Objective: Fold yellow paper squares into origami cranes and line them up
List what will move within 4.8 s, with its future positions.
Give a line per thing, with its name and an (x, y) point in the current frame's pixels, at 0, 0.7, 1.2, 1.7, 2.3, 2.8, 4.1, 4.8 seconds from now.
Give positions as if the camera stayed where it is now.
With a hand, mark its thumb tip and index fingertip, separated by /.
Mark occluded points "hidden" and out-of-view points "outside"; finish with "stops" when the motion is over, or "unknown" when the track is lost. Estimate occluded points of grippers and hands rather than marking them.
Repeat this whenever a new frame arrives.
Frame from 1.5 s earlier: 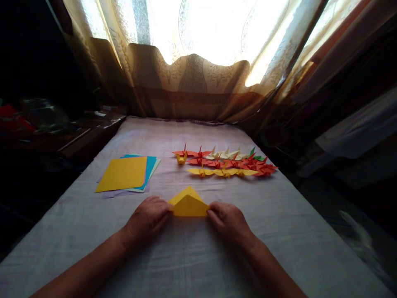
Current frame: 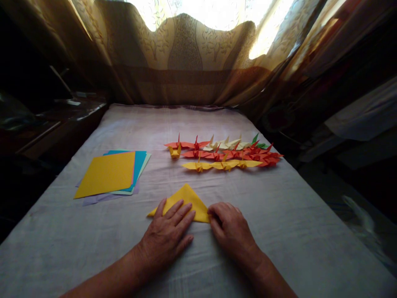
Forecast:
yellow creased origami paper: (185, 204) (187, 207) (189, 207) (190, 208) (189, 208) (179, 211) (181, 204) (183, 203)
left hand: (190, 235)/(196, 215) (189, 234)/(197, 218) (177, 202)/(177, 193) (176, 206)/(178, 197) (176, 205)/(176, 199) (176, 200)/(174, 204) (176, 199)/(173, 202) (175, 206)/(177, 201)
right hand: (214, 216)/(209, 215) (216, 221)/(214, 220) (210, 222)/(209, 220) (203, 213)/(205, 210) (199, 205)/(201, 205) (191, 208)/(191, 205) (190, 194)/(192, 194) (192, 240)/(191, 213)

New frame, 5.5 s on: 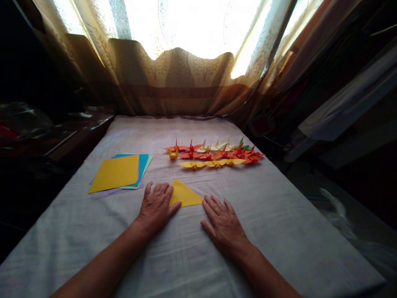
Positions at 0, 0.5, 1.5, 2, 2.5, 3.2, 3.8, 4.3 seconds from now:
yellow creased origami paper: (182, 195) (178, 197) (187, 199) (191, 201) (193, 196) (177, 205) (178, 199) (176, 198)
left hand: (178, 201)/(174, 191) (154, 206)/(152, 194) (168, 206)/(170, 198) (169, 197)/(172, 195) (175, 193)/(180, 187) (156, 222)/(164, 220) (164, 202)/(171, 191) (184, 228)/(189, 205)
right hand: (202, 220)/(200, 202) (205, 220)/(201, 203) (209, 215)/(206, 201) (211, 214)/(207, 214) (209, 211)/(204, 212) (199, 216)/(192, 214) (195, 199)/(197, 206) (195, 198)/(195, 186)

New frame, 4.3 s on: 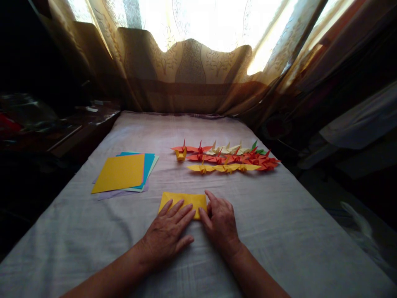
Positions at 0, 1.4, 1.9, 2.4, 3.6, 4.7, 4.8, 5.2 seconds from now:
left hand: (191, 239)/(197, 214) (192, 240)/(196, 213) (191, 240)/(195, 212) (192, 240)/(195, 212) (177, 237)/(186, 219) (159, 241)/(168, 220) (156, 241)/(166, 219) (150, 239)/(161, 219)
right hand: (204, 206)/(204, 193) (201, 216)/(196, 214) (200, 216)/(196, 210) (199, 214)/(197, 210) (193, 212)/(198, 210) (206, 215)/(201, 210) stops

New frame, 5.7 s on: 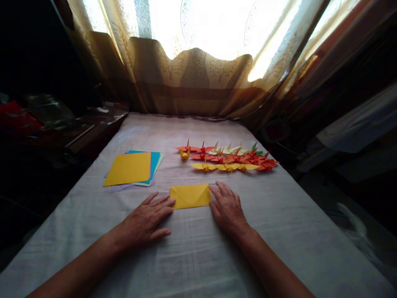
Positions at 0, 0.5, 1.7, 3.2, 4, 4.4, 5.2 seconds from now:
left hand: (168, 232)/(173, 213) (170, 229)/(178, 211) (173, 196)/(172, 190) (171, 208)/(184, 201) (178, 197)/(179, 196) (199, 218)/(202, 203) (202, 225)/(204, 203)
right hand: (212, 201)/(208, 188) (201, 224)/(196, 203) (208, 222)/(204, 201) (216, 204)/(208, 204) (216, 200)/(214, 202) (215, 197)/(214, 200) (215, 196)/(213, 192)

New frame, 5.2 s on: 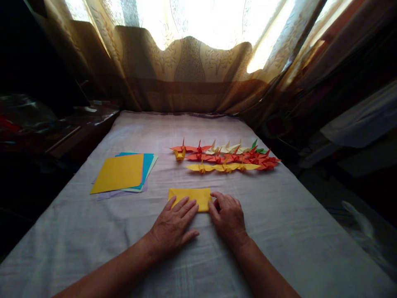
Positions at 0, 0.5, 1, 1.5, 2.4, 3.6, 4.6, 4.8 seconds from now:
left hand: (197, 233)/(200, 207) (196, 232)/(200, 208) (196, 231)/(200, 207) (196, 231)/(199, 208) (170, 239)/(180, 213) (180, 217)/(179, 212) (170, 199)/(172, 189) (167, 199)/(170, 193)
right hand: (212, 200)/(210, 195) (212, 201)/(209, 201) (211, 201)/(207, 202) (203, 206)/(205, 199) (212, 208)/(210, 199) (199, 217)/(200, 195) (200, 218)/(199, 196) (200, 211)/(198, 193)

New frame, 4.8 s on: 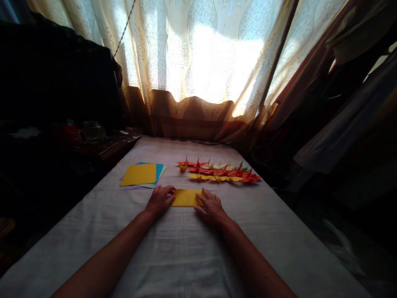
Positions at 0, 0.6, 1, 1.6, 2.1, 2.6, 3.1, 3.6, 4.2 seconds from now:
yellow creased origami paper: (187, 198) (187, 196) (187, 197) (188, 197) (187, 191) (188, 190) (184, 192) (183, 190) (183, 188)
left hand: (173, 196)/(175, 192) (171, 194)/(173, 187) (179, 207)/(183, 198) (175, 201)/(173, 186) (178, 198)/(183, 198) (183, 205)/(188, 203) (179, 207)/(181, 203) (174, 207)/(180, 201) (178, 196)/(184, 196)
right hand: (197, 208)/(196, 195) (199, 198)/(196, 185) (195, 207)/(193, 198) (199, 205)/(200, 191) (202, 195)/(202, 180) (193, 203)/(188, 204) (194, 212)/(191, 203) (196, 205)/(195, 207) (200, 202)/(200, 207)

